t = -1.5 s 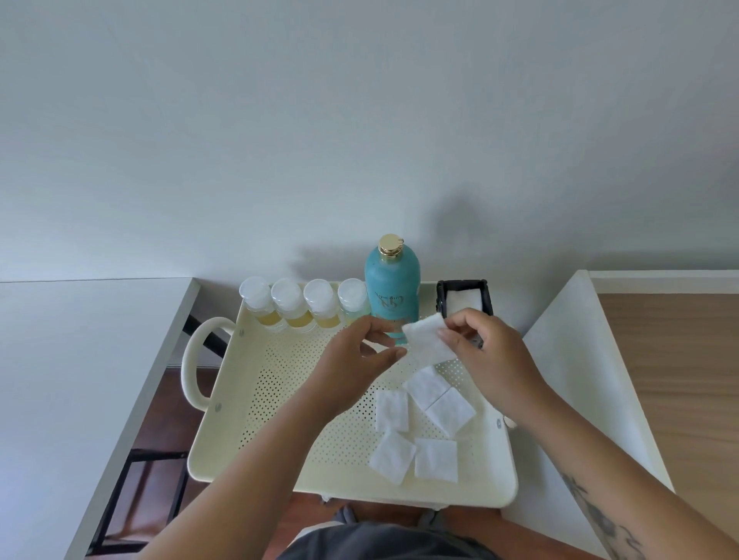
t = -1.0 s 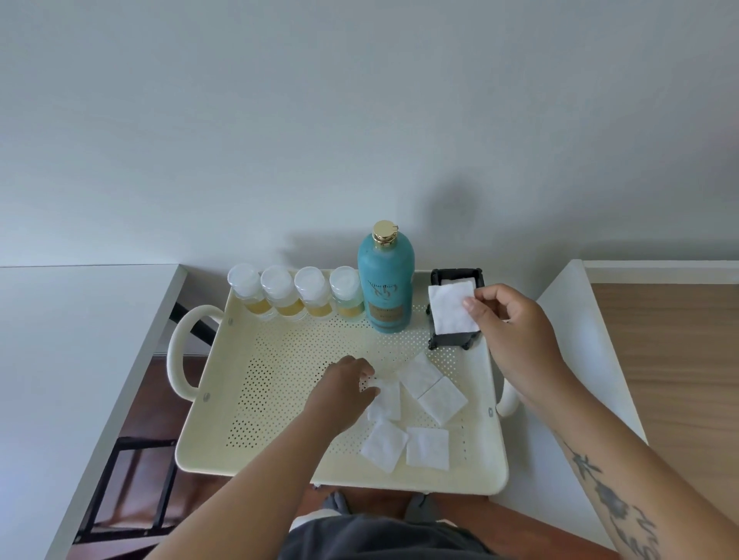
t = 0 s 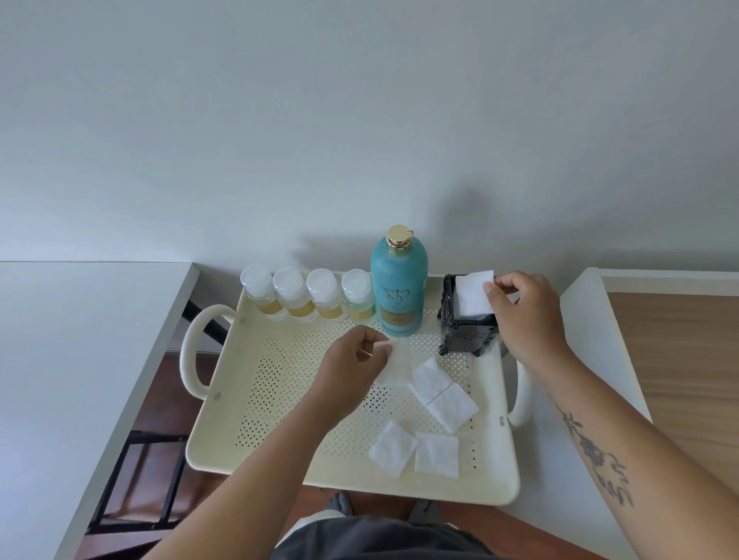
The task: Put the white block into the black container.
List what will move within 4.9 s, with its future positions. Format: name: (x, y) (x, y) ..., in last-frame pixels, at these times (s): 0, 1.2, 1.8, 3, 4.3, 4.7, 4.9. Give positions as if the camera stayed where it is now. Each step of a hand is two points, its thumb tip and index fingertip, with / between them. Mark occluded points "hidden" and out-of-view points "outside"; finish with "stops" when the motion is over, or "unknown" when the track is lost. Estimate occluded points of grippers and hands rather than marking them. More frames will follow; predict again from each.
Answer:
white square cotton pad: (393, 361) (417, 343) (441, 339) (475, 295) (469, 299) (474, 290) (474, 290)
white square cotton pad: (393, 448) (393, 448) (393, 448) (392, 445) (424, 330) (439, 317) (447, 313)
left hand: (385, 346)/(386, 347) (407, 326)/(406, 326) (430, 329)/(426, 323) (392, 422)/(388, 416) (414, 312)/(409, 314) (428, 304)/(428, 305) (432, 306)/(429, 303)
right hand: (491, 284)/(490, 288) (467, 316)/(473, 329) (455, 334)/(456, 337) (492, 289)/(490, 295) (465, 311)/(469, 323) (450, 314)/(455, 309) (464, 305)/(464, 306)

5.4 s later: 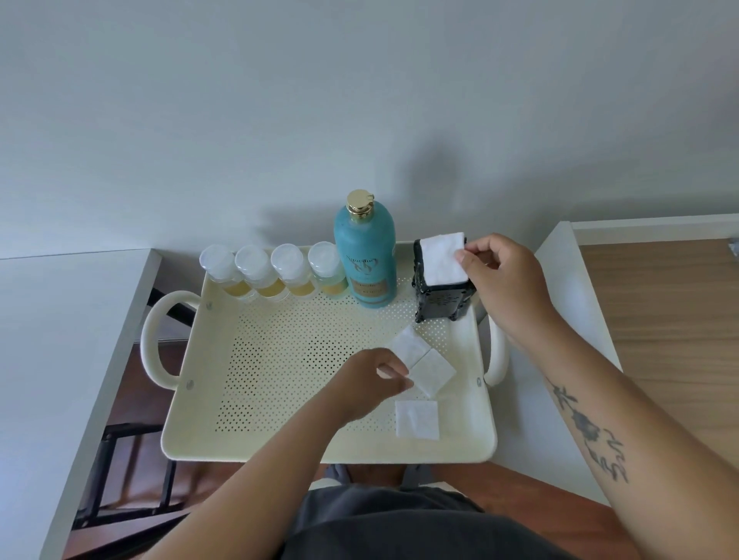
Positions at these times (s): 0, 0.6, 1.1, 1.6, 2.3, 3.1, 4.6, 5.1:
white square cotton pad: (417, 419) (417, 419) (417, 418) (396, 396) (402, 300) (430, 262) (438, 265) (437, 262)
white square cotton pad: (408, 348) (408, 348) (408, 348) (408, 348) (408, 348) (408, 348) (381, 325) (395, 275)
left hand: (411, 380)/(405, 376) (407, 404)/(405, 399) (411, 411)/(407, 397) (389, 398)/(386, 389) (393, 298)/(388, 299) (402, 293)/(395, 291) (372, 332)/(367, 330) (388, 284)/(383, 284)
right hand: (462, 251)/(461, 255) (461, 248)/(459, 252) (453, 277)/(447, 265) (438, 286)/(443, 283) (435, 287)/(441, 287) (445, 255)/(447, 261) (443, 275)/(448, 287) (453, 272)/(445, 279)

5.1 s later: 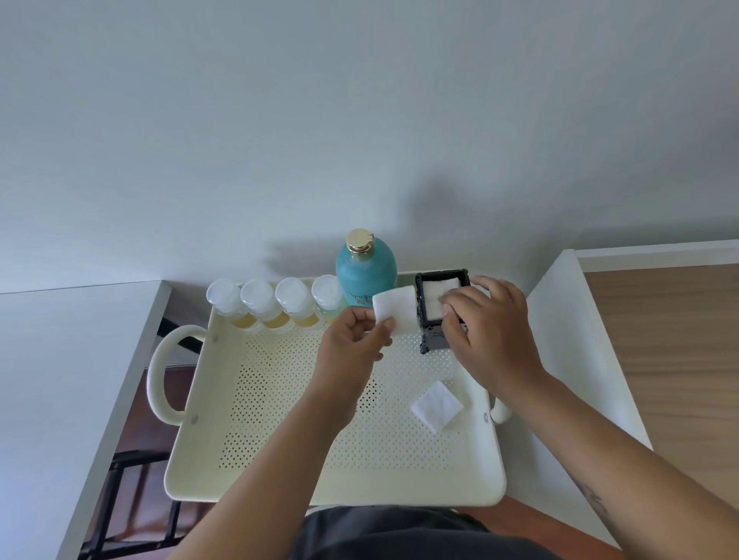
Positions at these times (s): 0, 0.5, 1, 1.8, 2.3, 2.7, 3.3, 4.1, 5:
white square cotton pad: (396, 311) (414, 303) (441, 292) (442, 299) (442, 301) (442, 294) hidden hidden hidden
white square cotton pad: (436, 406) (436, 406) (436, 406) (423, 406) (396, 365) (405, 317) (437, 291) (441, 295) (426, 293)
left hand: (390, 320)/(385, 319) (412, 315)/(406, 316) (420, 391)/(412, 384) (407, 404)/(407, 403) (382, 364)/(384, 359) (394, 321)/(393, 318) (380, 343)/(375, 341) (320, 376)/(290, 347) (319, 378)/(290, 351)
right hand: (455, 307)/(447, 313) (428, 296)/(432, 298) (455, 281)/(458, 287) (440, 319)/(444, 319) (431, 319)/(446, 324) (439, 307)/(439, 296) (451, 280)/(451, 283) (443, 317)/(447, 308) (437, 283)/(432, 270)

